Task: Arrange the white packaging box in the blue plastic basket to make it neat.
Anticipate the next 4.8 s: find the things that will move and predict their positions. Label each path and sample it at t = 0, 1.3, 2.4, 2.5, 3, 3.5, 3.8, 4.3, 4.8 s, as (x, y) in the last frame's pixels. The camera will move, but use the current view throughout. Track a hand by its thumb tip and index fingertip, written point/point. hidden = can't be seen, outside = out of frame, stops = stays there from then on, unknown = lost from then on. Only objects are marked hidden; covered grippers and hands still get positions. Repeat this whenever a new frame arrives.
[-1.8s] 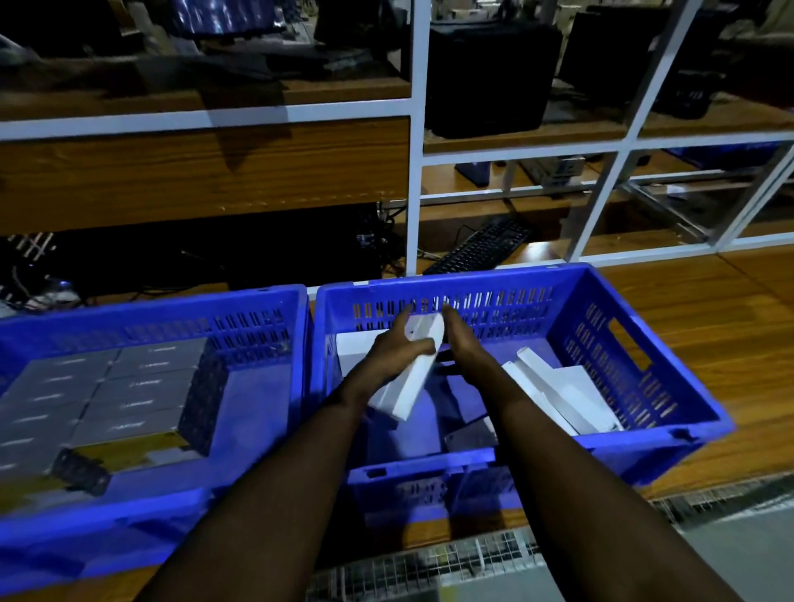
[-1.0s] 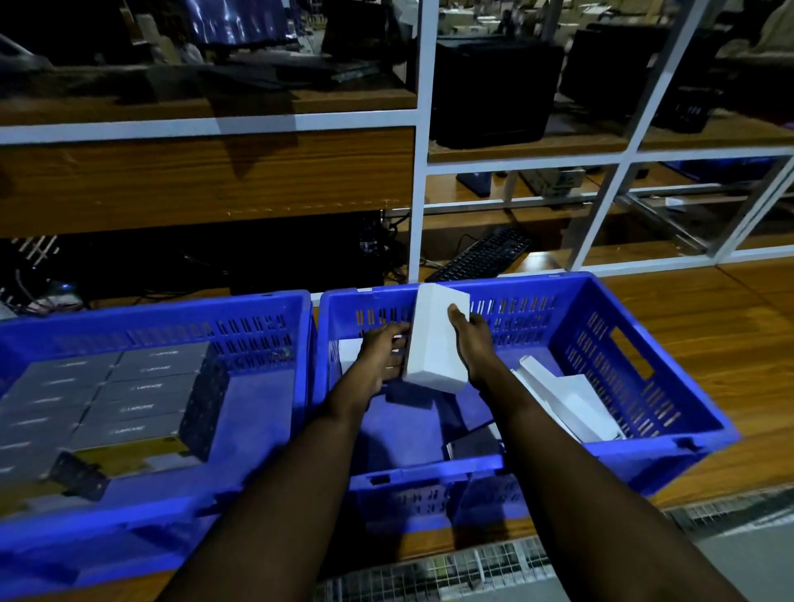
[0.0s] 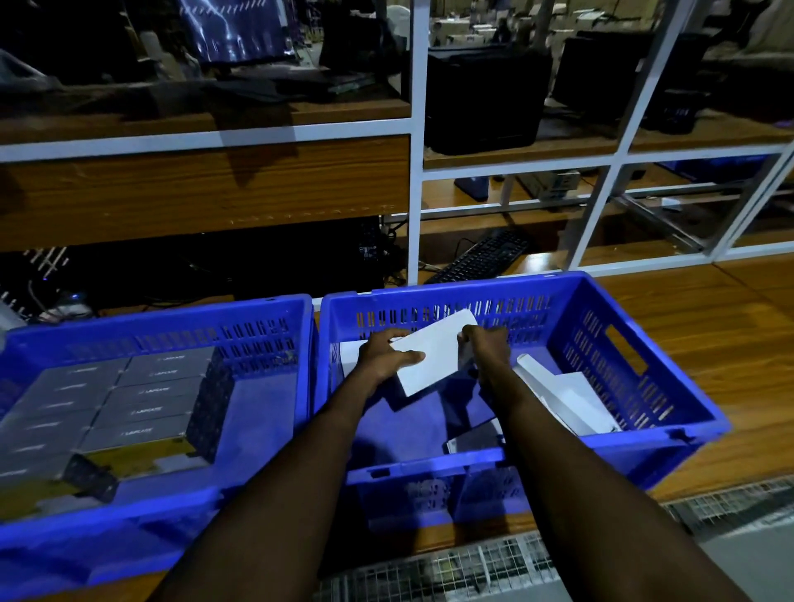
white packaging box: (434, 351) (394, 360) (399, 357) (403, 358) (401, 365) stops
white packaging box: (558, 396) (558, 396) (558, 396) (558, 396) (554, 392) (551, 389) (547, 373) (509, 297) (460, 311)
left hand: (424, 355)/(409, 336) (367, 370)/(377, 349) (373, 379)/(386, 337) (383, 380)/(391, 333) (489, 362)/(477, 327) (518, 369)/(519, 345) (518, 366)/(525, 356) (490, 292)/(478, 272) (438, 288)/(429, 268)
right hand: (460, 334)/(472, 336) (423, 375)/(428, 358) (416, 375)/(430, 352) (422, 367)/(436, 349) (488, 359)/(500, 336) (545, 399)/(562, 380) (554, 382)/(566, 367) (513, 295)/(533, 270) (469, 303)/(466, 303)

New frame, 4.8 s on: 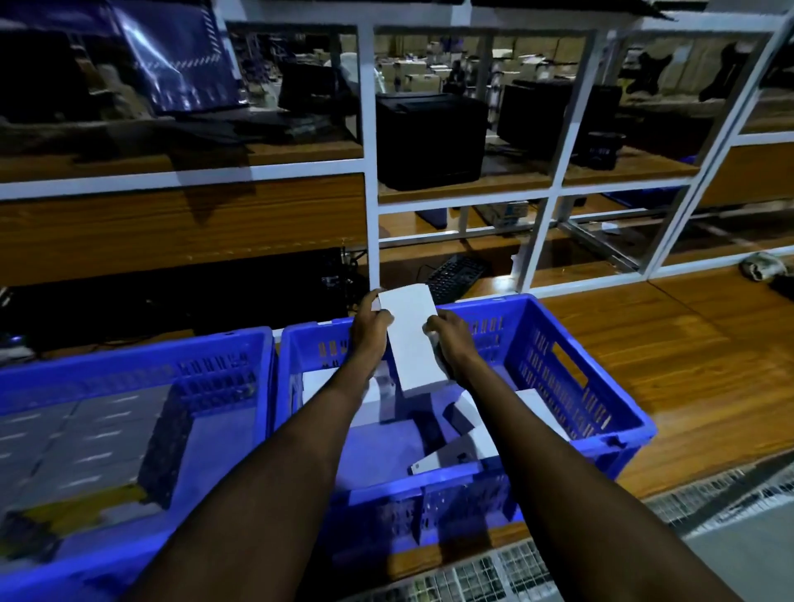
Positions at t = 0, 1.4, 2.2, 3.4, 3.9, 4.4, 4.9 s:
white packaging box: (413, 338) (351, 414) (355, 409) (357, 416) (349, 418) stops
left hand: (393, 316)/(385, 297) (338, 424)/(339, 394) (331, 408)/(339, 382) (376, 405)/(360, 363) (453, 384)/(439, 370) (461, 444)/(454, 433) (484, 409)/(473, 415)
right hand: (422, 329)/(421, 328) (375, 416)/(374, 390) (378, 417)/(391, 390) (383, 407)/(400, 388) (451, 395)/(462, 388) (481, 429)/(479, 423) (467, 398)/(474, 405)

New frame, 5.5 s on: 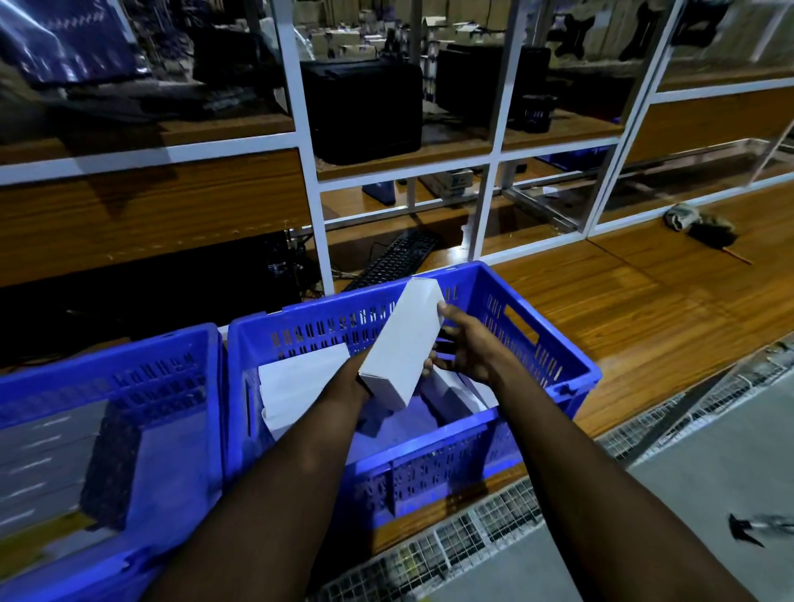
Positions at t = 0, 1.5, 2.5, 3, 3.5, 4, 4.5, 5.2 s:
white packaging box: (402, 344) (351, 396) (323, 423) stops
white packaging box: (433, 383) (433, 383) (433, 383) (433, 383) (433, 383) (433, 383) (476, 392) (417, 345)
left hand: (383, 345)/(388, 358) (345, 363)/(347, 333) (304, 449)/(303, 407) (298, 437)/(301, 413) (327, 428)/(316, 412) (406, 379)/(404, 357) (444, 404)/(452, 381) (407, 327)/(404, 336)
right hand: (437, 305)/(424, 324) (348, 391)/(343, 355) (362, 420)/(361, 401) (364, 413)/(362, 389) (377, 395)/(378, 394) (441, 365)/(450, 367) (466, 398)/(476, 398) (443, 317)/(444, 318)

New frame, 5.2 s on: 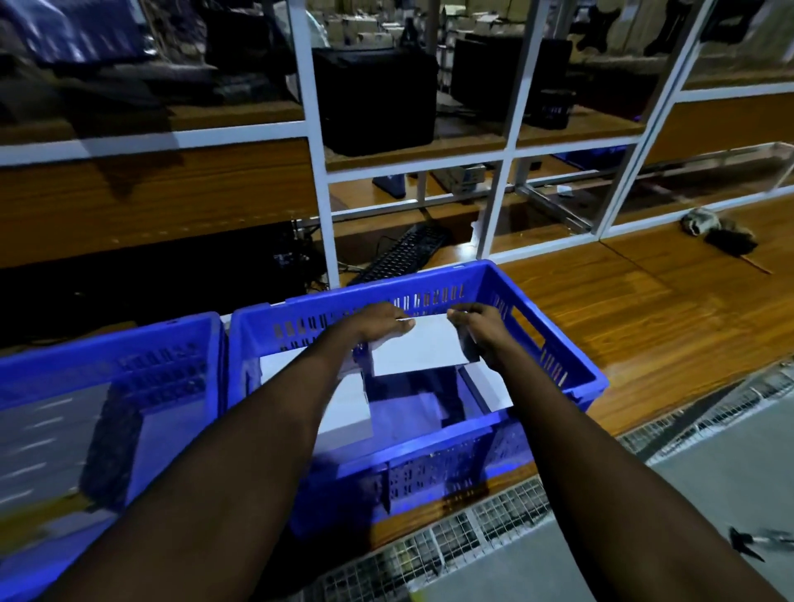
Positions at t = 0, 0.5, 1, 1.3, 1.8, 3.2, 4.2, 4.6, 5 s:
white packaging box: (419, 345) (371, 390) (326, 446) (319, 451) (314, 454) (365, 405) stops
white packaging box: (489, 386) (489, 386) (489, 386) (489, 386) (489, 386) (500, 384) (432, 340) (404, 318) (401, 331)
left hand: (411, 325)/(407, 334) (367, 364)/(364, 355) (322, 440)/(314, 412) (313, 455)/(307, 426) (302, 456)/(300, 432) (460, 366)/(454, 396) (426, 322)/(413, 306) (394, 337)/(387, 299) (385, 345)/(389, 309)
right hand: (448, 316)/(449, 317) (403, 367)/(400, 361) (367, 430)/(363, 403) (358, 443)/(367, 416) (359, 439)/(362, 417) (470, 363)/(485, 349) (412, 302)/(434, 294) (432, 289)/(455, 290) (416, 314)/(429, 316)

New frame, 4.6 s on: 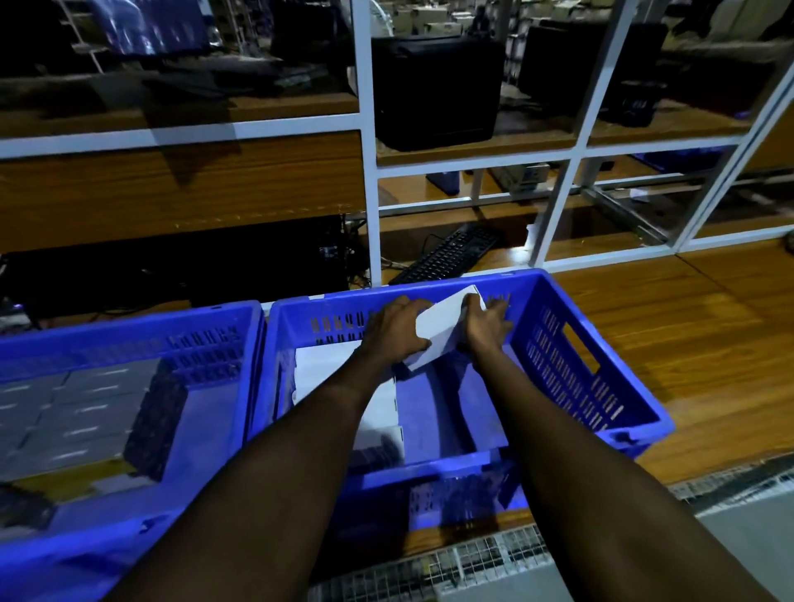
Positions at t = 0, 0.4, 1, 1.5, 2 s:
white packaging box: (442, 326) (437, 341) (437, 340) (431, 343) (427, 347)
left hand: (430, 344)/(426, 303) (420, 350)/(428, 313) (411, 354)/(424, 324) (405, 352)/(411, 329) (397, 354)/(399, 332)
right hand: (475, 296)/(501, 299) (456, 321)/(469, 324) (448, 331)/(469, 333) (446, 338)/(476, 331) (447, 346)/(468, 342)

